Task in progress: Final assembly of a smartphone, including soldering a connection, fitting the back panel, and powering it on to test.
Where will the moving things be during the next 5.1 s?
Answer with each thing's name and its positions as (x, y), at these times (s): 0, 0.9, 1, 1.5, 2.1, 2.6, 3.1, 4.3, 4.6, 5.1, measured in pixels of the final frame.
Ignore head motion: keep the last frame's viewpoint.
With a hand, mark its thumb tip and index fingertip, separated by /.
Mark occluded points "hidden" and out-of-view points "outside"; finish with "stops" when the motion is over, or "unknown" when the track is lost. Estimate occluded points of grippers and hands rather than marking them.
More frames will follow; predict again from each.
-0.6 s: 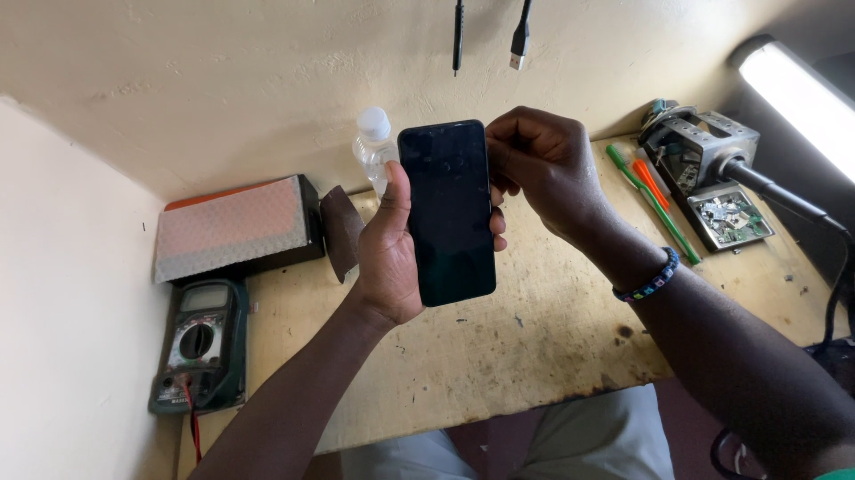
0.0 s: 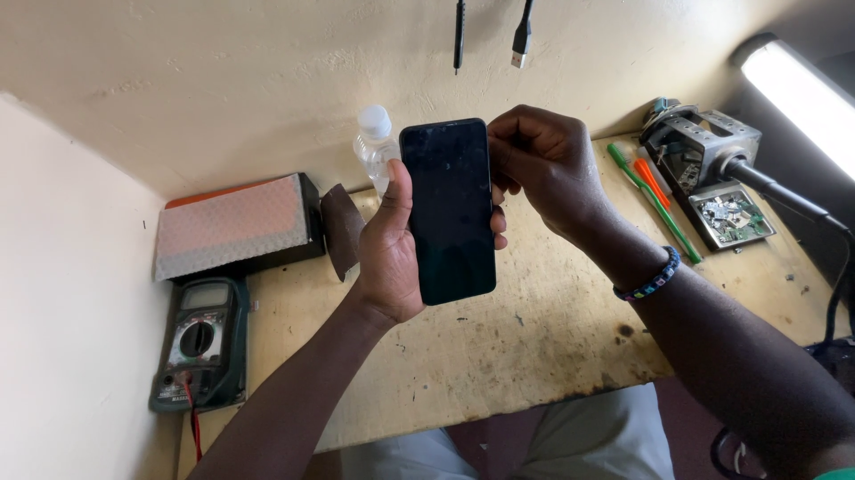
black Samsung smartphone: (449, 211) (448, 212) (449, 211) (455, 213) (464, 220) (463, 222) (460, 224) (478, 256) (479, 272) (468, 283)
left hand: (394, 163)/(492, 171) (394, 165)/(490, 172) (396, 164)/(489, 170) (400, 161)/(498, 172) (419, 169)/(490, 171) (419, 170)/(475, 175) (412, 173)/(473, 170) (434, 192)/(451, 177) (441, 214)/(458, 196) (443, 227)/(460, 211)
right hand: (480, 140)/(482, 152) (481, 140)/(481, 153) (481, 140)/(481, 153) (486, 140)/(478, 147) (500, 112)/(483, 146) (495, 116)/(481, 150) (490, 117)/(479, 152) (491, 171)/(475, 172) (490, 191)/(475, 195) (490, 210)/(477, 213)

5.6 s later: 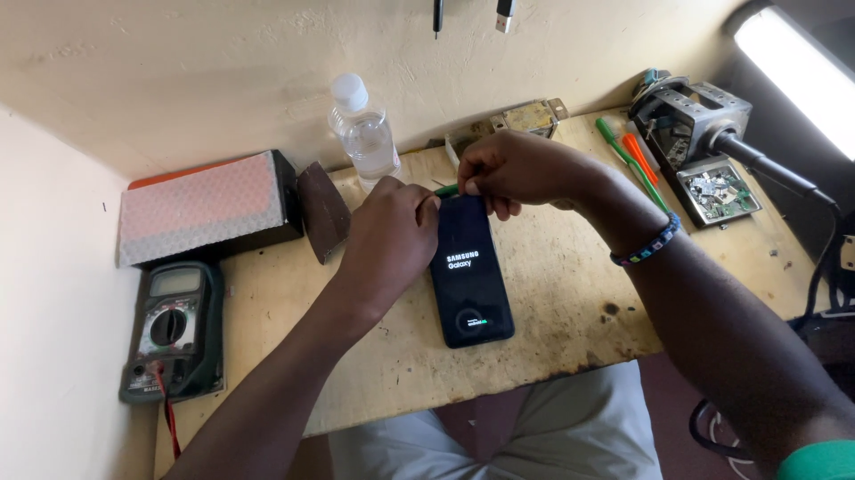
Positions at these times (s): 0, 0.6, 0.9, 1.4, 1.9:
left hand: (431, 201)/(435, 202) (431, 210)/(425, 234) (433, 211)/(429, 223) (391, 138)/(423, 222) (336, 137)/(403, 212)
right hand: (470, 189)/(460, 193) (467, 191)/(464, 201) (466, 192)/(464, 202) (442, 148)/(463, 191) (515, 54)/(504, 168)

